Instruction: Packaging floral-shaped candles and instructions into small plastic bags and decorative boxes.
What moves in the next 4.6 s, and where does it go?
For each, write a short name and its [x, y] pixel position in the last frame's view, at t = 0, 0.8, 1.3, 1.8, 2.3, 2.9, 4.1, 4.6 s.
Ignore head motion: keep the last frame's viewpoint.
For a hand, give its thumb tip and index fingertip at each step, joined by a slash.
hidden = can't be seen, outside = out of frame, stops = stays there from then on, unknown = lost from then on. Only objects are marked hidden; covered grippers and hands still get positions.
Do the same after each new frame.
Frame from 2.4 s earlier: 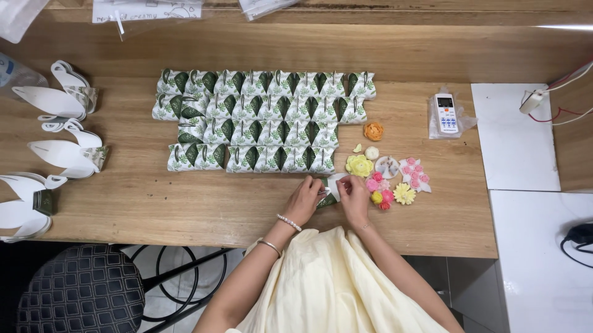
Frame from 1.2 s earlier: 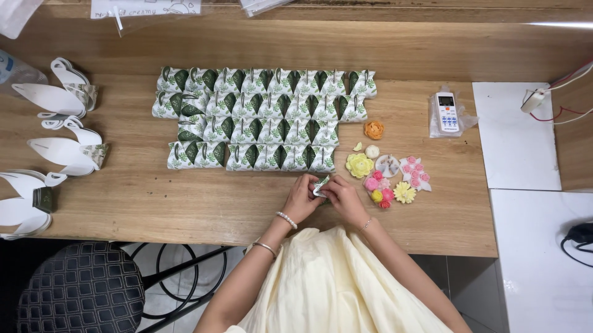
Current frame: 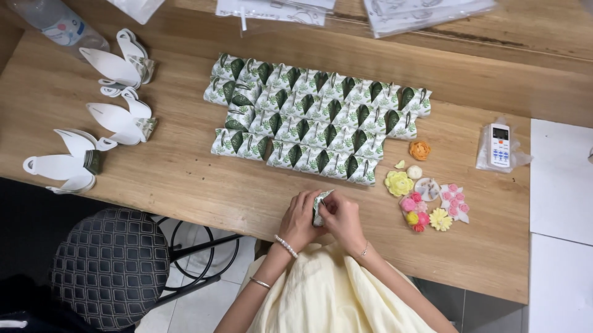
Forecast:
green leaf-patterned gift box: [321, 207] [187, 95] [216, 104] [224, 105] stops
unfolded white petal-shaped box: [123, 119] [123, 119] [123, 119] [123, 119] [136, 103] [135, 101] [281, 161] [347, 190]
left hand: [329, 229]/[318, 190] [190, 112]/[185, 80] [214, 118]/[215, 89] [163, 100]/[142, 78] [130, 110]/[121, 103] [144, 111]/[137, 111] [295, 189]/[293, 183] [349, 206]/[350, 196]
right hand: [321, 204]/[324, 203] [281, 169]/[281, 164] [272, 173]/[272, 167] [262, 168]/[260, 163] [218, 162]/[215, 158] [220, 162]/[218, 158] [311, 176]/[305, 170] [364, 205]/[362, 198]

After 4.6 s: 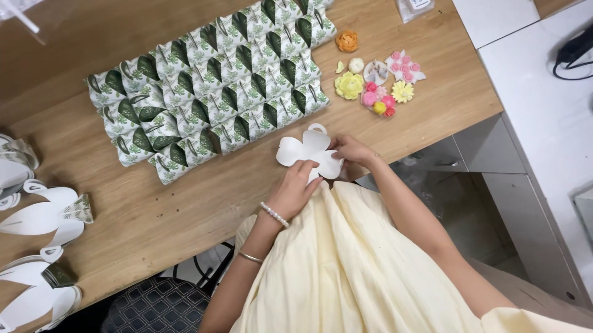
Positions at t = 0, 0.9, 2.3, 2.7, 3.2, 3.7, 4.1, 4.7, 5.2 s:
unfolded white petal-shaped box: [310, 154] [321, 184] stops
small printed plastic bag: hidden hidden hidden [341, 85] [358, 113] [335, 143] [341, 151] [332, 133] [313, 163]
left hand: [320, 180]/[316, 167] [288, 170]/[285, 151] unknown
right hand: [333, 156]/[328, 149] [379, 87]/[379, 82] outside [480, 36]/outside [377, 131]/[372, 113] [347, 143]/[347, 114] [336, 144]/[329, 124] [338, 143]/[336, 112] [336, 132]/[332, 111]

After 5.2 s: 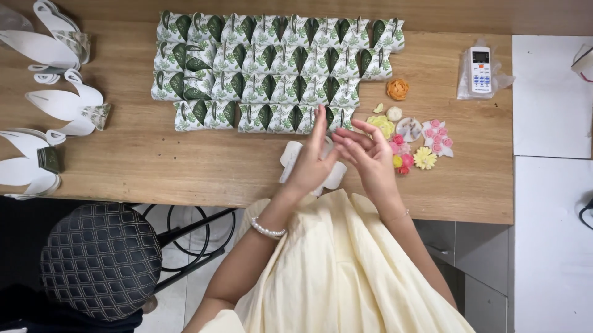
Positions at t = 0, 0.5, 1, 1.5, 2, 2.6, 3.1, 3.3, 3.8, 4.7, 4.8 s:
small printed plastic bag: [320, 163] [314, 172] [330, 136] [346, 141] [351, 145] [355, 147] [339, 155] [337, 170] [328, 172] [340, 175] [340, 176]
left hand: [335, 148]/[317, 107] [310, 168]/[282, 143] [310, 152]/[302, 127] [351, 130]/[353, 125] [355, 139]/[362, 131] [335, 159]/[353, 142] [354, 204]/[360, 171] [349, 163]/[344, 124] [336, 154]/[335, 150] [342, 150]/[343, 150] [344, 148]/[346, 148]
right hand: [351, 142]/[355, 123] [331, 169]/[331, 163] [343, 144]/[359, 113] [351, 136]/[375, 92] [369, 127]/[370, 115] [378, 136]/[381, 127] [367, 153]/[364, 137] [353, 162]/[355, 136] [346, 163]/[351, 159] [351, 169]/[349, 162] [353, 166]/[347, 162]

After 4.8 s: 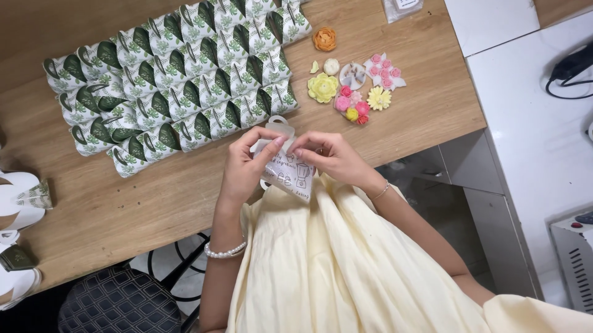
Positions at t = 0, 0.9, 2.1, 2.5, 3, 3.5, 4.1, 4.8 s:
small printed plastic bag: [289, 169] [296, 181] [294, 178] [291, 151] [293, 151] [301, 165] [300, 144] [299, 156]
left hand: [280, 141]/[283, 140] [280, 147]/[272, 152] [285, 140]/[296, 142] [311, 173]/[281, 123] [310, 183]/[272, 117] [293, 202]/[299, 136] [299, 177]/[289, 127] [305, 183]/[289, 134]
right hand: [299, 153]/[293, 150] [305, 140]/[305, 144] [329, 125]/[314, 139] [306, 147]/[308, 153] [303, 171]/[291, 154] [315, 181]/[302, 175] [382, 102]/[390, 98] [382, 110]/[383, 104]

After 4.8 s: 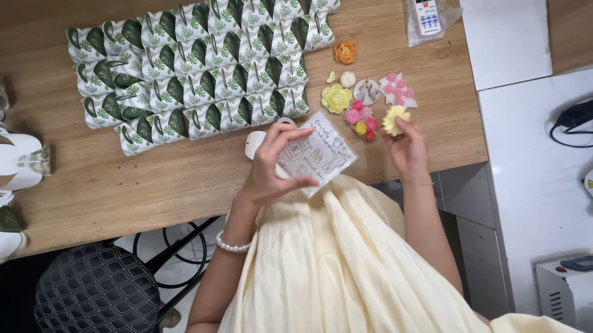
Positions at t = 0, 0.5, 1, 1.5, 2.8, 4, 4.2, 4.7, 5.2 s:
small printed plastic bag: [316, 154] [293, 163] [276, 165] [262, 163] [271, 134] [289, 143] [296, 137] [297, 127] [297, 129]
pale yellow daisy candle: [396, 120] [357, 128] [303, 139] [301, 146] [306, 130] [302, 145] [310, 139] [297, 136] [288, 130]
left hand: [318, 181]/[309, 131] [294, 152]/[286, 125] [273, 163]/[266, 120] [261, 156]/[256, 116] [277, 142]/[276, 124] [304, 155]/[299, 133] [292, 142]/[282, 118] [304, 144]/[297, 123] [309, 153]/[305, 131]
right hand: [399, 121]/[400, 116] [305, 150]/[288, 142] [313, 148]/[304, 135] [308, 149]/[306, 124] [307, 133]/[323, 112] [327, 137]/[314, 125] [331, 131]/[317, 126] [326, 134]/[321, 125] [310, 141]/[313, 119]

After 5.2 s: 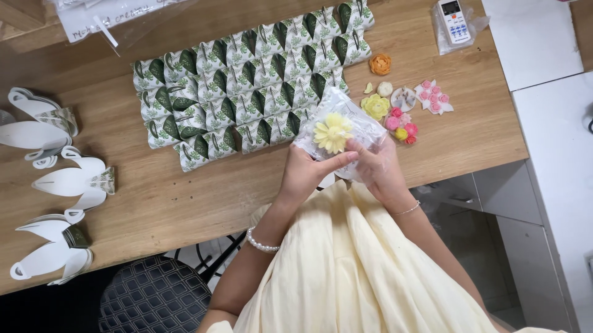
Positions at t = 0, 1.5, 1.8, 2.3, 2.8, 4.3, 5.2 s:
small printed plastic bag: [337, 132] [332, 136] [332, 136] [326, 145] [329, 151] [336, 150] [339, 129]
pale yellow daisy candle: [333, 132] [330, 151] [330, 147] [323, 154] [329, 156] [335, 151] [337, 130]
left hand: [352, 154]/[346, 133] [312, 135]/[308, 119] [312, 129]/[317, 126] [321, 145]/[318, 139] [326, 142]/[327, 137] [339, 171]/[323, 126] [333, 138]/[328, 137]
right hand: [350, 143]/[351, 123] [353, 125]/[347, 124] [355, 126]/[352, 124] [336, 146]/[341, 122] [338, 143]/[336, 139] [350, 161]/[347, 133] [347, 138]/[353, 117]

